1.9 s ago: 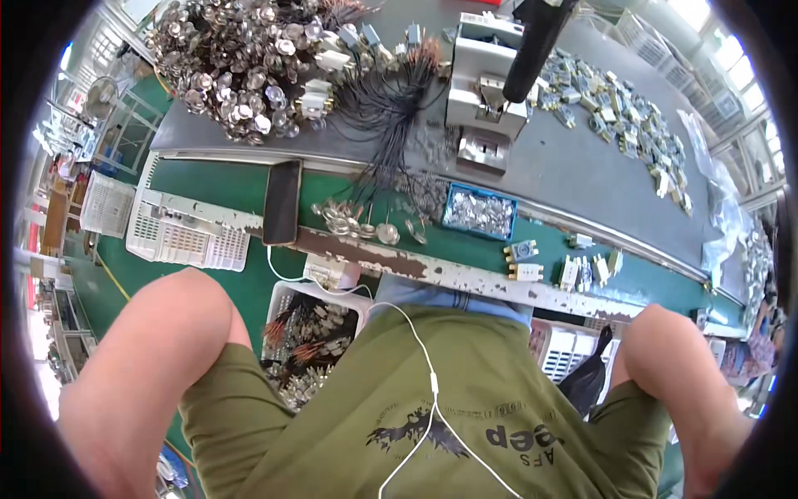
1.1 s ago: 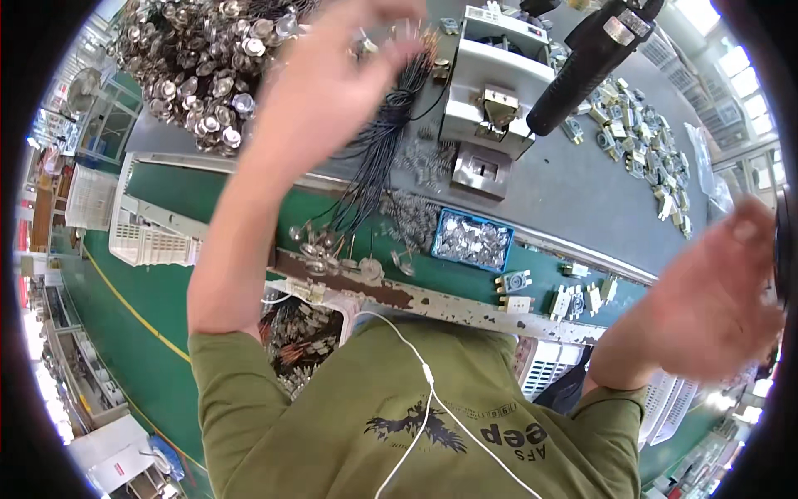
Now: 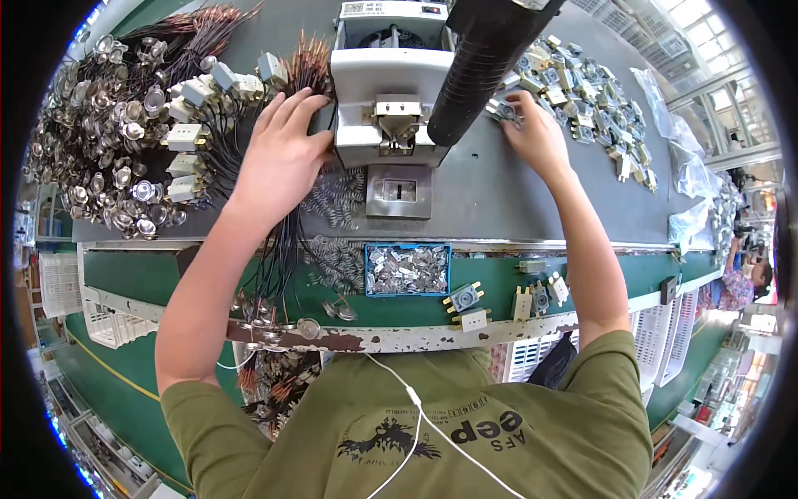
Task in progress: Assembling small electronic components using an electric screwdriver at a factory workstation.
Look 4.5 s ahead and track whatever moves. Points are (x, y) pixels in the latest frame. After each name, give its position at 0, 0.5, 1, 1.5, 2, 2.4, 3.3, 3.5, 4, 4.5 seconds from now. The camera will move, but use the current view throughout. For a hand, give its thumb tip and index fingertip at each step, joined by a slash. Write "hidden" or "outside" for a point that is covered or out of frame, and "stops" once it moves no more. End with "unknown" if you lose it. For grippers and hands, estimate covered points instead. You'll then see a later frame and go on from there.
grey and white thermostat switch body: (505, 111) (437, 184) (425, 193) (410, 186) (401, 186) (417, 196) (398, 186) stops
round metal sensor disc with black lead: (308, 328) (308, 328) (308, 328) (308, 328) (308, 328) (308, 328) (289, 330) (280, 333) (403, 301) hidden
small coil spring: hidden (299, 157) (287, 165) (268, 171) (268, 184) (259, 198) hidden hidden hidden hidden
left hand: (319, 152)/(319, 141) (303, 164)/(306, 146) (294, 173)/(300, 152) (270, 180)/(285, 150) (274, 194)/(282, 169) (263, 205)/(275, 188) (266, 268)/(281, 263) (259, 260)/(275, 258) (270, 252)/(277, 237) (367, 203)/(381, 180)
right hand: (504, 124)/(508, 102) (447, 202)/(437, 165) (434, 210)/(422, 175) (422, 204)/(410, 182) (412, 199)/(404, 174) (424, 213)/(404, 188) (327, 298)/(296, 285) (307, 303)/(289, 291) (379, 310)/(398, 261) (445, 245)/(431, 223)

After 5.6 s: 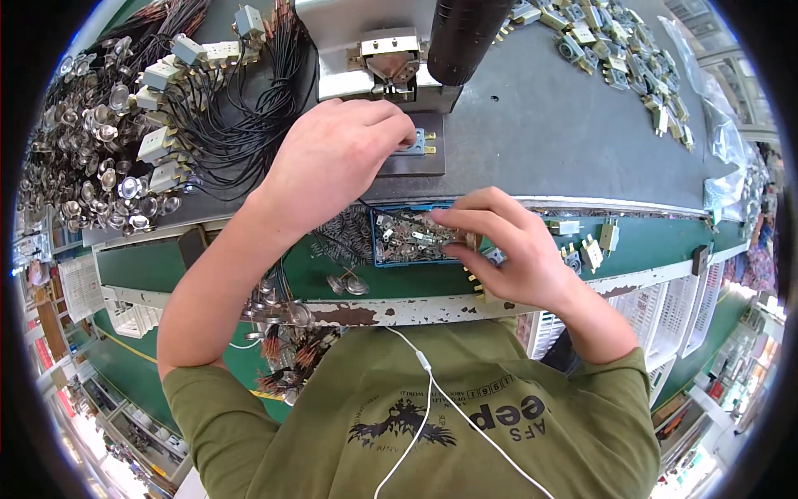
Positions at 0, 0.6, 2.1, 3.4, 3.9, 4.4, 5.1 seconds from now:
black electric screwdriver: (469, 27) (469, 27) (469, 27) (542, 11) outside outside outside
round metal sensor disc with black lead: (474, 240) (441, 185) (412, 194) (398, 136) (398, 138) stops
left hand: (388, 145)/(401, 134) (363, 196)/(377, 175) (390, 204)/(360, 191) (391, 151)/(403, 117) (400, 154)/(388, 131) (400, 157)/(392, 132) (398, 156)/(400, 126)
right hand: (450, 248)/(433, 213) (460, 175)/(429, 155) (435, 201)/(415, 159) unknown

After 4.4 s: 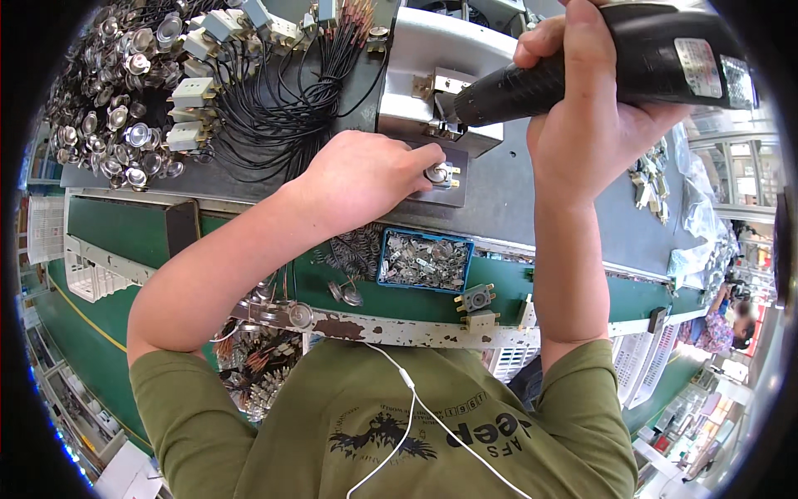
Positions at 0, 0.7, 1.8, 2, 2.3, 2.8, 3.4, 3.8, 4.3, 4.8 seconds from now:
black electric screwdriver: (605, 65) (561, 37) (566, 111) (558, 119) (497, 140) (613, 157) (622, 84) (502, 60) (595, 130) (538, 102)
left hand: (421, 188)/(420, 163) (421, 187)/(427, 159) (421, 180)/(430, 153) (421, 182)/(430, 156) (421, 181)/(431, 152) (407, 255)/(409, 252) (430, 274)/(428, 257) (418, 260)/(420, 252) (417, 185)/(408, 176) (402, 181)/(404, 176)
right hand: (564, 7)/outside outside (531, 74)/(573, 48) (501, 79)/(570, 42) (471, 71)/(548, 30) (573, 112)/(607, 63) (649, 57)/(648, 35) outside (534, 52)/(568, 34) (477, 44)/(579, 23)

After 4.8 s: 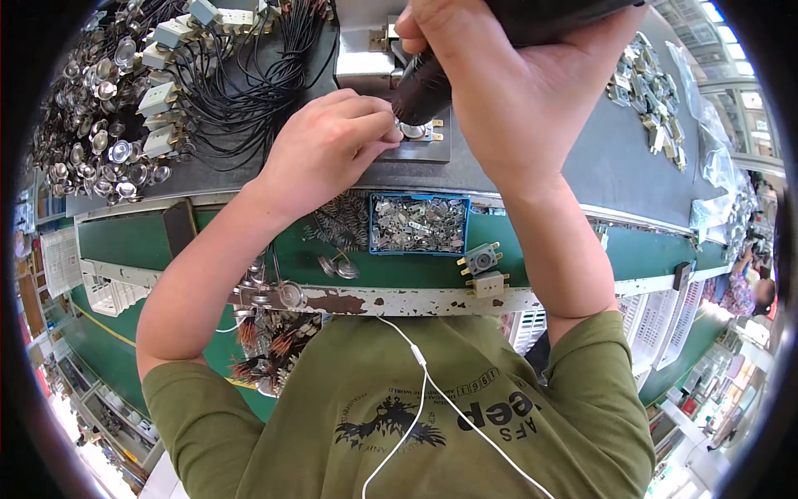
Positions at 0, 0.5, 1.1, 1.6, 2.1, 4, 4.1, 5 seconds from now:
black electric screwdriver: (499, 25) (407, 67) (396, 13) outside outside stops
grey and white thermostat switch body: (418, 131) (418, 131) (418, 131) (413, 144) (160, 82) (162, 73) stops
grey and white thermostat switch body: hidden hidden hidden hidden hidden (461, 125) (460, 124) (414, 126)
round metal sensor disc with black lead: (413, 127) (413, 127) (408, 137) (404, 146) hidden hidden hidden hidden
small coil spring: hidden hidden hidden hidden hidden (319, 124) (318, 124) (237, 122)
left hand: (381, 143)/(382, 137) (391, 141)/(376, 123) (393, 139)/(373, 118) (395, 166)/(409, 136) (153, 95)/(157, 62) (310, 130)/(315, 110) (310, 130)/(314, 111) (238, 130)/(250, 103)
right hand: outside outside (336, 9)/outside outside (526, 26)/(528, 5) (467, 147)/(449, 80) (466, 147)/(447, 79) (401, 186)/(356, 168)

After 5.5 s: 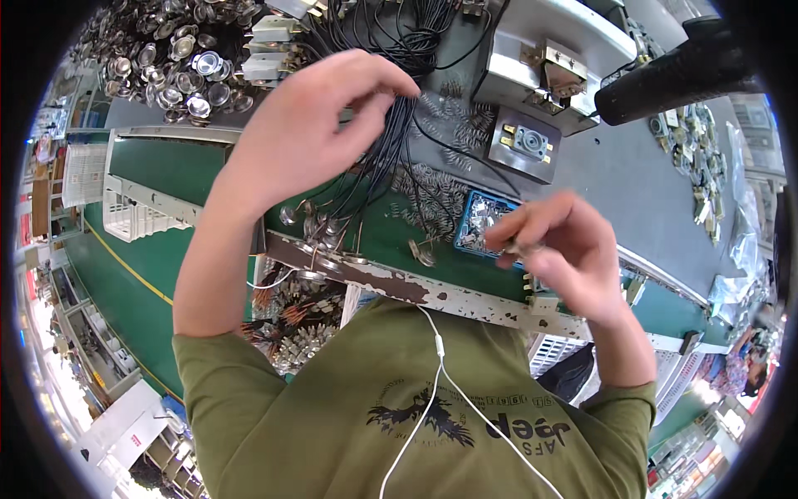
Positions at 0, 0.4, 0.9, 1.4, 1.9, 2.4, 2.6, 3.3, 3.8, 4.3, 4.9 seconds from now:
grey and white thermostat switch body: (530, 142) (530, 142) (530, 142) (530, 142) (551, 152) (526, 143) stops
round metal sensor disc with black lead: (524, 251) (507, 249) (597, 223) (570, 226) (564, 234) (564, 234) (564, 234) (565, 238) (576, 205) (562, 177) (540, 178)
small coil spring: (406, 77) (430, 81) (457, 87) hidden hidden hidden hidden hidden hidden hidden hidden
left hand: (381, 98)/(401, 89) (407, 107)/(420, 94) (445, 85)/(456, 68) (518, 141)/(522, 132) (470, 137)/(470, 124) (470, 139)/(470, 125) (477, 140)/(477, 126) (519, 142)/(519, 131) (504, 193)/(521, 182) (494, 176)/(503, 161) (471, 160)/(491, 152)
right hand: (525, 251)/(503, 197) (497, 200)/(457, 182) (561, 227)/(541, 191) (553, 225)/(560, 183) (548, 173)/(544, 144) (532, 160)/(528, 134) (533, 160)/(527, 134) (539, 237)/(545, 201) (560, 214)/(552, 180) (566, 179)/(545, 146) (542, 175)/(522, 168)

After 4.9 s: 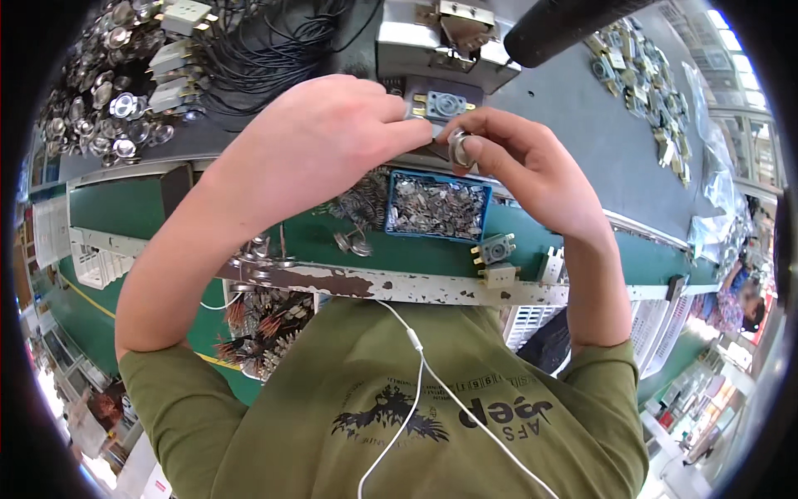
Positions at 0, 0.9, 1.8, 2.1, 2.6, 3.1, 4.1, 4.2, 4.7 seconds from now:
black electric screwdriver: (567, 21) (567, 21) (655, 61) (629, 7) outside outside (580, 38) (558, 44) (522, 65)
round metal sensor disc with black lead: (460, 148) (433, 196) (443, 109) stops
left hand: (381, 144)/(402, 131) (404, 209)/(440, 176) (432, 122)/(447, 93) (429, 124)/(437, 98) (430, 125)/(437, 99) (427, 128)/(436, 103) (429, 120)/(437, 94) stops
right hand: (464, 145)/(443, 140) (474, 153)/(476, 103) unknown

